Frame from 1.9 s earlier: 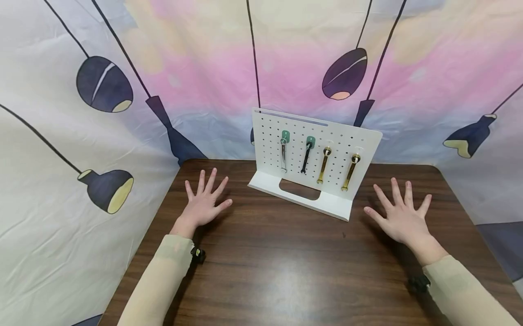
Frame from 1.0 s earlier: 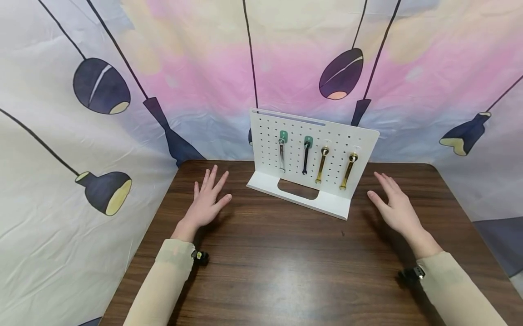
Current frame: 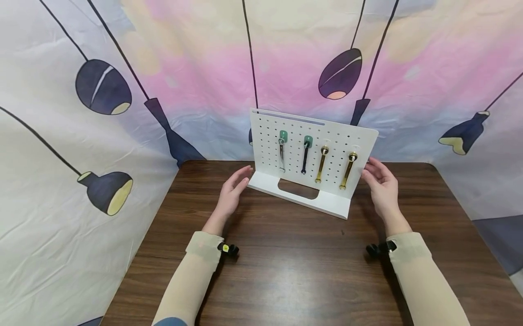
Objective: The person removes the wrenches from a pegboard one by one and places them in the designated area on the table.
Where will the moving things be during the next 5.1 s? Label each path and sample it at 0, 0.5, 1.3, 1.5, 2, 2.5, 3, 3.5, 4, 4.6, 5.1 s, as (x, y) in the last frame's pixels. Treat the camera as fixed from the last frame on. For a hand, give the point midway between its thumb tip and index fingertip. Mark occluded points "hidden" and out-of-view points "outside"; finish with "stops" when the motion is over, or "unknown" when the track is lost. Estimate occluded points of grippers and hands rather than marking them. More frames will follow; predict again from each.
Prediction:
silver wrench: (282, 155) (282, 155) (282, 155) (281, 156) (282, 158) (281, 160) (280, 162) (279, 164) (277, 167) stops
left hand: (242, 173) (256, 164) (272, 154) (274, 153) (276, 155) (278, 160) (277, 163) (274, 169) stops

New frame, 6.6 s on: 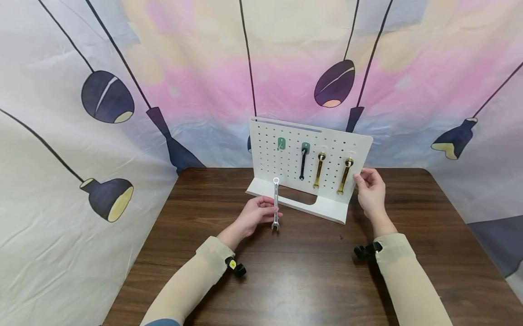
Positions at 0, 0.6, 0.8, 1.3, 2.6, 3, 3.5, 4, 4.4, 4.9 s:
silver wrench: (276, 203) (280, 220) (280, 222) (281, 227) (284, 231) stops
left hand: (271, 207) (275, 223) (276, 225) (276, 229) (279, 234) stops

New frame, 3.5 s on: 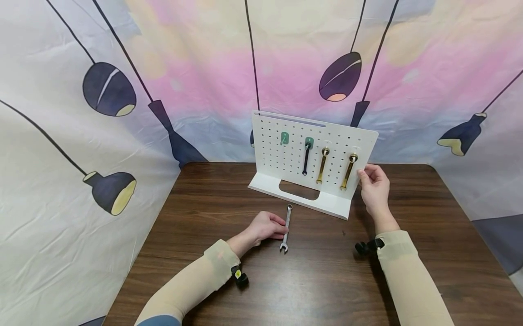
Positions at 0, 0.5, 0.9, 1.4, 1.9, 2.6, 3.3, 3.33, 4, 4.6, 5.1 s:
left hand: (282, 230) (281, 230) (282, 231) (282, 231) (282, 231) (274, 209) (283, 183) (284, 182) (296, 164) (299, 159) (302, 161)

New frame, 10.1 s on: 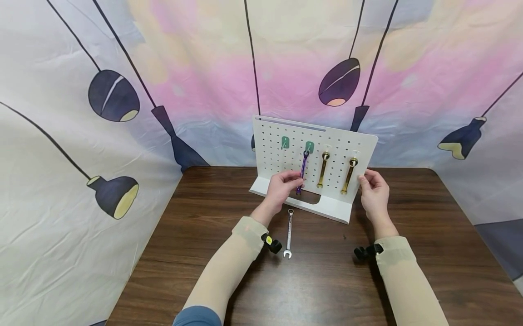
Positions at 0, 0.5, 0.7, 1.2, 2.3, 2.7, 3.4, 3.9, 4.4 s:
purple wrench: (303, 171) (303, 172) (303, 172) (303, 172) (304, 171) (302, 170) (289, 183) (278, 198) (273, 210)
left hand: (297, 178) (297, 178) (297, 177) (297, 178) (298, 177) (297, 177) (284, 188) (273, 205) (268, 215)

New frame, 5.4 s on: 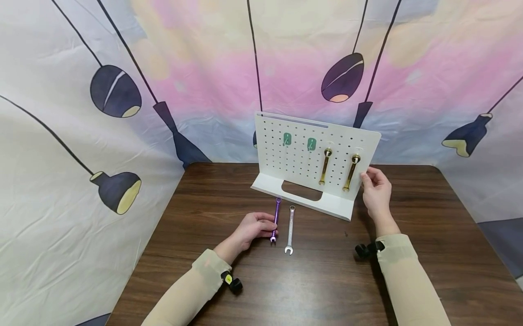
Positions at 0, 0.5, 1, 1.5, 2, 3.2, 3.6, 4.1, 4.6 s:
left hand: (270, 224) (269, 227) (270, 228) (272, 229) (271, 230) (272, 232) (272, 231) (272, 226) (280, 215)

